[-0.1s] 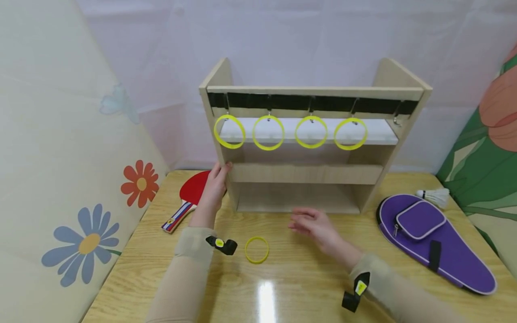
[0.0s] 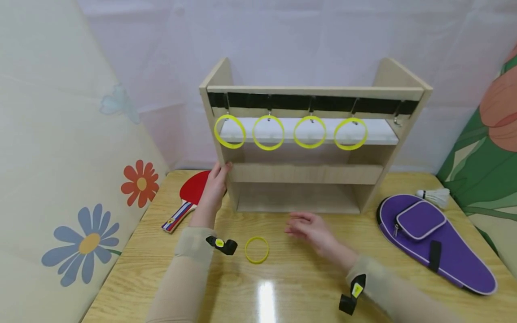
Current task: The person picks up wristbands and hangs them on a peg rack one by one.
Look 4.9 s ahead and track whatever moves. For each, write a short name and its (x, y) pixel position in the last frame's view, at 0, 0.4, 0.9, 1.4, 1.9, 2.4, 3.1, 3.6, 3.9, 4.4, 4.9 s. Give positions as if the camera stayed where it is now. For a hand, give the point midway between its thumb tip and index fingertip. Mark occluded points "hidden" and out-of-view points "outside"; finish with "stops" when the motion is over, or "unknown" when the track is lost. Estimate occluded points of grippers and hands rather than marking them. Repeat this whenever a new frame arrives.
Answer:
yellow wristband: (257, 249) (257, 249) (257, 249) (257, 249) (258, 251) (260, 253) (269, 249) (289, 231) (302, 226) (331, 206) (352, 189)
right hand: (273, 218) (260, 230) (254, 236) (251, 241) (251, 244) (255, 244) (264, 241) (283, 228) (296, 222) (322, 202) (346, 185)

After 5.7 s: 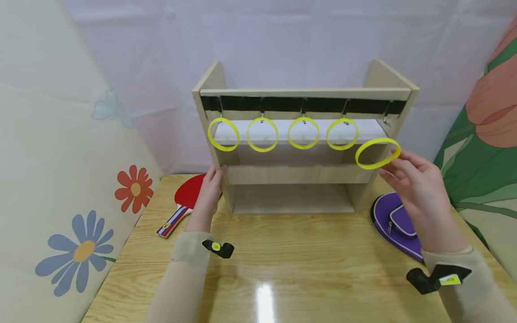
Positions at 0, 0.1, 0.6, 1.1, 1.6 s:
yellow wristband: (378, 153) (383, 148) (393, 130) (386, 135) (382, 137)
right hand: (371, 154) (374, 150) (384, 135) (377, 140) (371, 144)

